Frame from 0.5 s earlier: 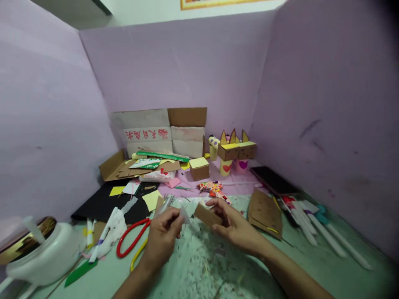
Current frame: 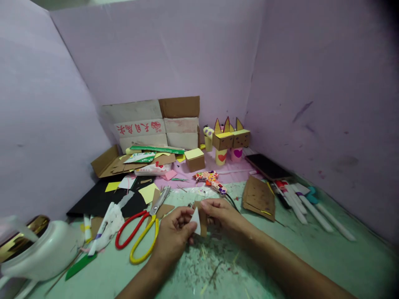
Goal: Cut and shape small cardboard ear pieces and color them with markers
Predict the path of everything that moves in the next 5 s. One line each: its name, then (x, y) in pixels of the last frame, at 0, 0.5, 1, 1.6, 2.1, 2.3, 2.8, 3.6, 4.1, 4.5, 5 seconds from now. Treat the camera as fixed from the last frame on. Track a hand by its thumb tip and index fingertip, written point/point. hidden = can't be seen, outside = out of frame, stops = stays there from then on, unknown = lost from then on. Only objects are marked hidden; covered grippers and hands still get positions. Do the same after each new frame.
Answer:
small brown cardboard piece: (201, 216) (195, 210) (198, 206) (195, 206) (197, 210) stops
left hand: (198, 222)/(195, 215) (197, 217)/(187, 208) (196, 219)/(191, 226) (195, 218)/(190, 224) (198, 222)/(193, 228) stops
right hand: (198, 205)/(198, 216) (191, 222)/(193, 220) (195, 218)/(194, 217) (192, 226)/(193, 220) (200, 224)/(203, 222) (199, 226)/(203, 223) (198, 227)/(200, 224) (196, 222)/(204, 223) stops

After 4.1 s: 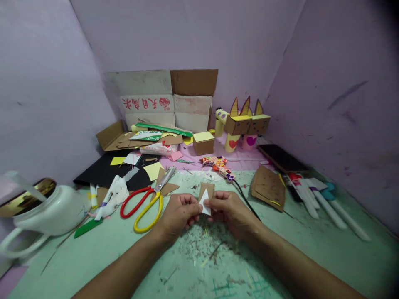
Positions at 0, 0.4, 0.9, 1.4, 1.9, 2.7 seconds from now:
small brown cardboard piece: (208, 194) (206, 193) (207, 193) (208, 193) (214, 185) (242, 165)
white triangular ear template: (205, 203) (205, 202) (205, 201) (206, 203) (210, 195) (234, 175)
left hand: (204, 206)/(197, 210) (203, 205)/(197, 210) (203, 205)/(198, 208) (206, 206)/(201, 212) (144, 206)/(151, 193) unknown
right hand: (203, 203)/(208, 205) (203, 203)/(209, 205) (203, 202)/(209, 205) (206, 203)/(209, 204) (211, 194)/(213, 197) (236, 172)/(233, 175)

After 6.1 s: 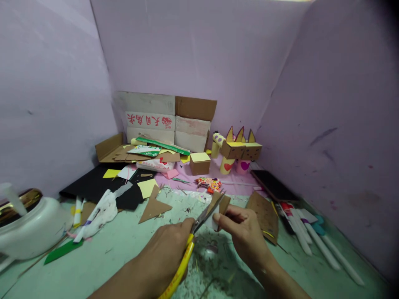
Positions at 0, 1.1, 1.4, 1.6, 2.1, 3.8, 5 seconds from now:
red and yellow handled scissors: hidden (179, 210) (182, 215) (177, 208) (170, 213) hidden hidden
small brown cardboard piece: (220, 205) (203, 230) (197, 235) (198, 224) (195, 215) (214, 207) (214, 212)
white triangular ear template: (216, 218) (202, 248) (200, 252) (202, 233) (205, 219) (228, 210) (226, 214)
right hand: (215, 215)/(219, 226) (202, 246)/(209, 254) (204, 250)/(211, 257) (204, 235)/(204, 237) (201, 223)/(198, 217) (220, 211)/(216, 210) (218, 217)/(216, 221)

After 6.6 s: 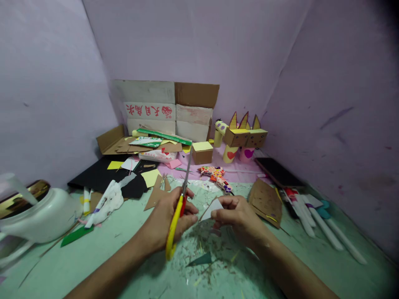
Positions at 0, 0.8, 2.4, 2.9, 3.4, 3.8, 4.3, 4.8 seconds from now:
red and yellow handled scissors: (183, 199) (180, 206) (182, 213) (173, 203) (166, 194) (160, 187) (180, 205) (172, 202)
small brown cardboard piece: (211, 208) (208, 203) (223, 208) (223, 206) (217, 202) (213, 205) (202, 227) (199, 209)
white triangular ear template: (213, 210) (209, 206) hidden hidden (219, 203) (215, 206) (203, 224) (199, 212)
left hand: (196, 218)/(192, 199) (206, 214)/(192, 200) (168, 219)/(190, 200) unknown
right hand: (212, 215)/(211, 217) (205, 207)/(204, 215) (220, 211)/(210, 212) (218, 208)/(212, 214) (216, 203)/(216, 208) (212, 205)/(214, 213) (199, 228)/(201, 233) (199, 215)/(201, 220)

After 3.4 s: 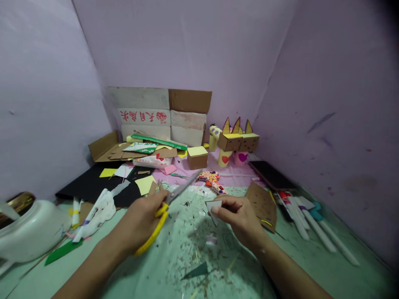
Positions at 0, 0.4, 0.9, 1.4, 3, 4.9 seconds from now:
red and yellow handled scissors: (160, 202) (154, 195) (174, 215) (166, 212) (171, 213) (180, 217)
small brown cardboard piece: (212, 208) (208, 212) (198, 236) (194, 217) (204, 216) (225, 199)
white triangular ear template: (214, 209) (210, 213) (198, 233) (194, 221) (201, 218) (224, 203)
right hand: (210, 210)/(211, 216) (207, 212)/(209, 220) (195, 237)/(197, 243) (193, 223)/(196, 228) (206, 221)/(203, 227) (216, 204)/(215, 207)

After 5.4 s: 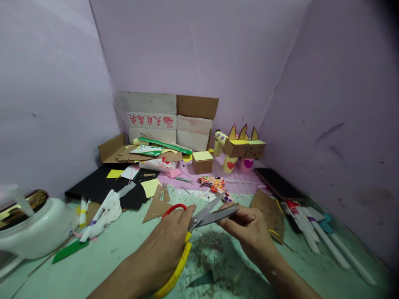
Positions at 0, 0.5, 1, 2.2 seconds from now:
red and yellow handled scissors: (189, 226) (189, 228) (181, 222) (144, 205)
small brown cardboard piece: (227, 208) (226, 209) (223, 207) (203, 221)
white triangular ear template: hidden hidden (225, 210) (202, 224)
left hand: (182, 239)/(197, 209) (184, 236)/(197, 210) (179, 220)/(183, 211) (205, 221)/(195, 232)
right hand: (216, 217)/(218, 224) (216, 218)/(216, 224) (217, 216)/(215, 217) (203, 239)/(196, 227)

